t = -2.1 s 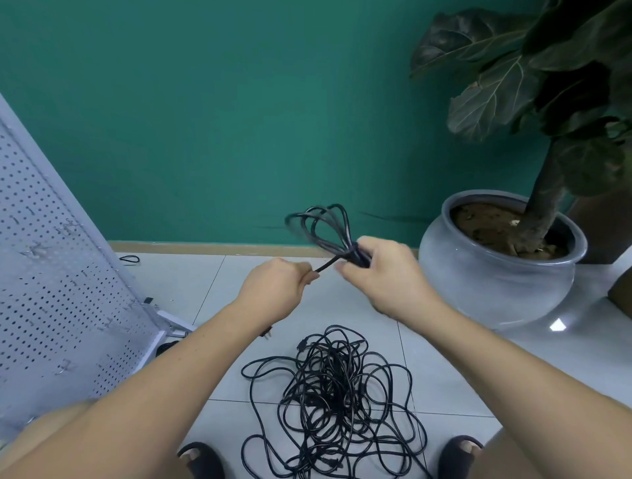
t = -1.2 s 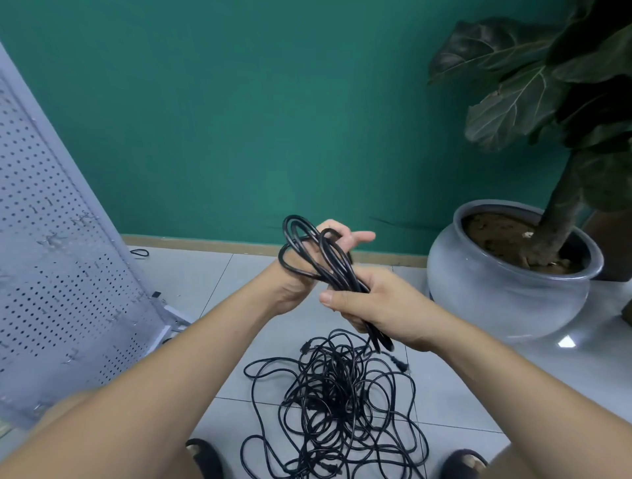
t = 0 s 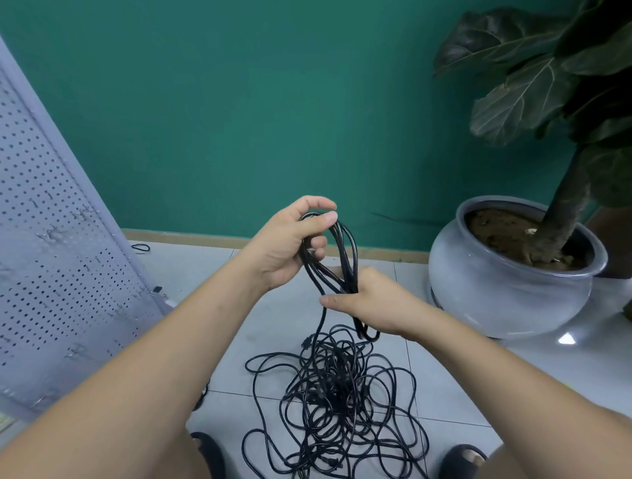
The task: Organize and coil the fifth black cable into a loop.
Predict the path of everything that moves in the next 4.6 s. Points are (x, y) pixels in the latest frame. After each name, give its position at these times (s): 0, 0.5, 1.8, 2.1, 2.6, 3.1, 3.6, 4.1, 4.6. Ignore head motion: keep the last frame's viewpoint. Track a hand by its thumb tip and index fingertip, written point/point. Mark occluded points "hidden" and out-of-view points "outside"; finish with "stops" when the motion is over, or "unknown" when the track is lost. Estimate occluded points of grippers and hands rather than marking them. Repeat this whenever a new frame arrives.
black power cable: (343, 277) (336, 267) (348, 266) (346, 260) (327, 314) (347, 262) (353, 262) (315, 332) (353, 243)
left hand: (336, 220)/(333, 211) (338, 199)/(336, 200) (321, 251)/(310, 251) (313, 226)/(305, 225) (338, 264)/(335, 257) (339, 280)/(337, 288) (361, 296)/(339, 306) (332, 294)/(319, 300) (349, 261)/(351, 260)
right hand: (320, 296)/(323, 290) (310, 278)/(325, 296) (324, 265)/(329, 290) (335, 239)/(319, 276) (314, 336)/(342, 343) (345, 282)/(357, 288) (379, 267)/(372, 253) (333, 330)/(330, 322) (337, 258)/(362, 257)

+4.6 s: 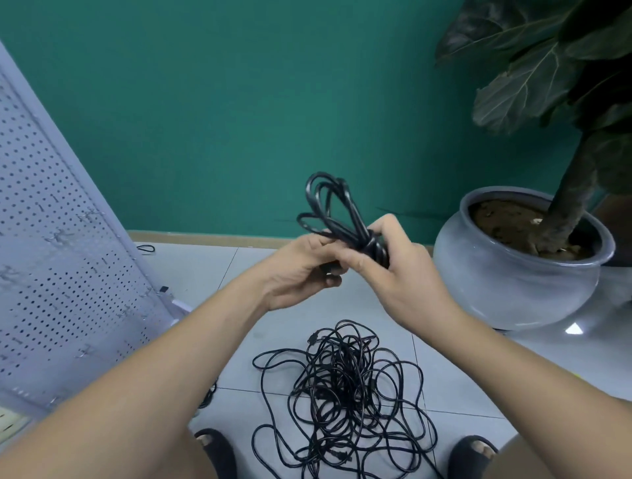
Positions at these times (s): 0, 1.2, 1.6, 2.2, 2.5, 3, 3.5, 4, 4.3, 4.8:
black power cable: (357, 237) (362, 255) (349, 258) (349, 255) (343, 261) (355, 248) (352, 267) (350, 258) (346, 265) (350, 264)
left hand: (354, 255)/(355, 254) (354, 225)/(338, 255) (348, 228)/(317, 247) (337, 234)/(310, 185) (331, 246)/(328, 228) (346, 237)/(333, 222) (348, 246)/(342, 229) (348, 244)/(330, 227) (346, 246)/(328, 239) (338, 242)/(329, 230)
right hand: (342, 252)/(367, 251) (349, 237)/(345, 248) (343, 248)/(333, 254) (344, 249)/(326, 249) (338, 260)/(321, 262) (351, 241)/(351, 248) (346, 249)/(353, 253) (351, 240)/(357, 243) (347, 242)/(356, 245) (353, 236)/(358, 236)

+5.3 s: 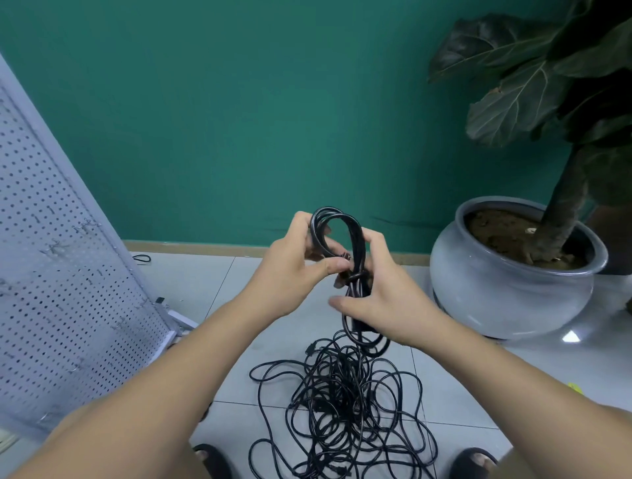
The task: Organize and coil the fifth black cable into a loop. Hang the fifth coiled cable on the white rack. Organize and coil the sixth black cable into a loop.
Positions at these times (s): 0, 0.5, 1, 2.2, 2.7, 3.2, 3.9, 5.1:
black power cable: (357, 277) (368, 265) (353, 262) (210, 273) (145, 349) (159, 388) (193, 369) (193, 369)
black power cable: hidden hidden hidden hidden (339, 354) (339, 354) (339, 354) (329, 332)
left hand: (344, 261)/(326, 238) (346, 262)/(342, 222) (332, 262)/(339, 251) (214, 259)/(229, 288) (150, 341)/(160, 361) (162, 378)/(153, 392) (194, 363)/(190, 365) (313, 323)/(311, 316)
right hand: (334, 298)/(345, 237) (350, 270)/(356, 239) (343, 276)/(351, 281) (227, 286)/(229, 264) (162, 362)/(158, 332) (176, 398)/(178, 381) (222, 366)/(221, 366) (327, 316)/(332, 312)

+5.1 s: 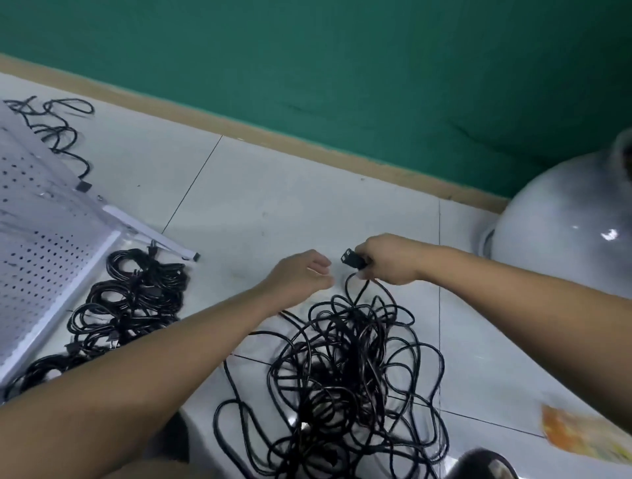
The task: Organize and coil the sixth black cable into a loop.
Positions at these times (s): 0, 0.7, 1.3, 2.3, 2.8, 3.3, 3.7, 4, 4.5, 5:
black power cable: (355, 296) outside hidden hidden hidden hidden hidden hidden hidden hidden
left hand: (334, 281)/(331, 265) (476, 280)/(468, 301) unknown

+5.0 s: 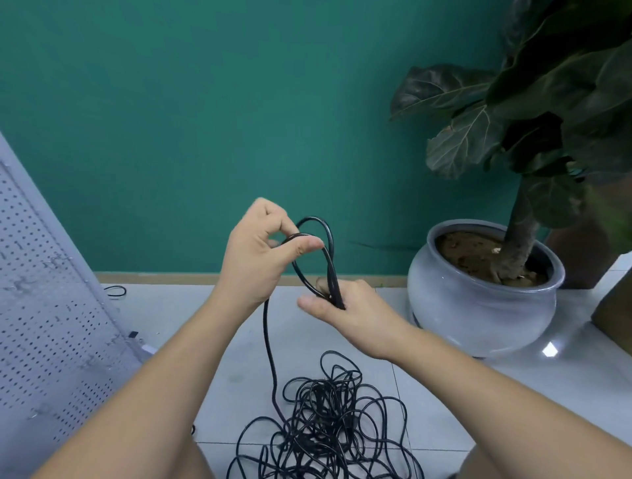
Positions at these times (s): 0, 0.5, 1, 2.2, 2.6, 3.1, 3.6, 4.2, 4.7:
black power cable: (331, 277) (331, 287) (322, 288) (375, 236) (430, 222) (375, 255) (338, 292) (339, 307) (315, 297)
left hand: (318, 240)/(297, 247) (317, 221)/(297, 215) (326, 213)/(317, 202) (350, 273)/(369, 295) (384, 358)/(383, 383) (356, 286)/(338, 286) (312, 250)/(317, 223) (316, 267)/(329, 247) (303, 244)/(314, 220)
right hand: (302, 293)/(341, 306) (308, 317)/(303, 299) (295, 307)/(316, 323) (347, 238)/(368, 264) (408, 214)/(422, 243) (360, 242)/(368, 293) (321, 324)/(347, 329) (317, 329)/(310, 317) (291, 317)/(306, 341)

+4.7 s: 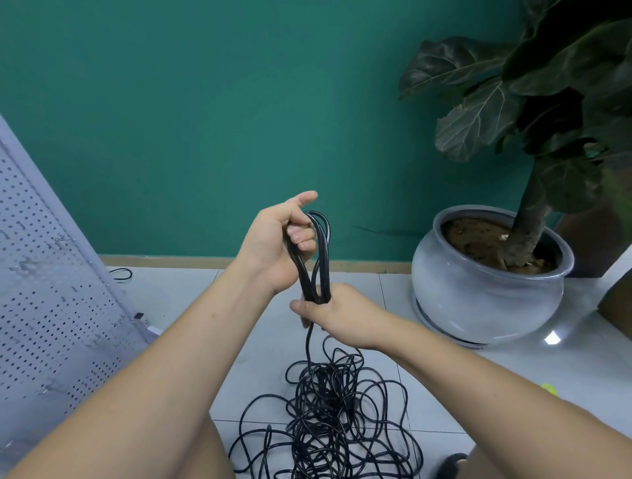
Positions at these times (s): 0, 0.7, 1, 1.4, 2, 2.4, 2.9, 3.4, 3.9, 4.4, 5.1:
black power cable: (318, 279) (318, 266) (368, 224) (399, 209) (378, 221) (409, 208) (332, 261) (324, 278) (327, 283) (321, 281) (385, 223)
left hand: (306, 225)/(317, 201) (308, 212)/(316, 197) (335, 252)/(361, 272) (364, 328)/(368, 351) (340, 273)/(316, 279) (300, 283)/(284, 303) (314, 230)/(298, 225) (321, 231)/(311, 215) (332, 220)/(338, 212) (330, 217)/(320, 206) (359, 323)/(374, 330)
right hand: (293, 299)/(308, 324) (294, 278)/(317, 296) (338, 227)/(355, 257) (374, 206)/(390, 236) (358, 220)/(374, 250) (388, 204)/(408, 234) (302, 279)/(336, 299) (309, 304)/(342, 308) (301, 310)/(292, 297) (294, 302)/(305, 321) (355, 236)/(374, 260)

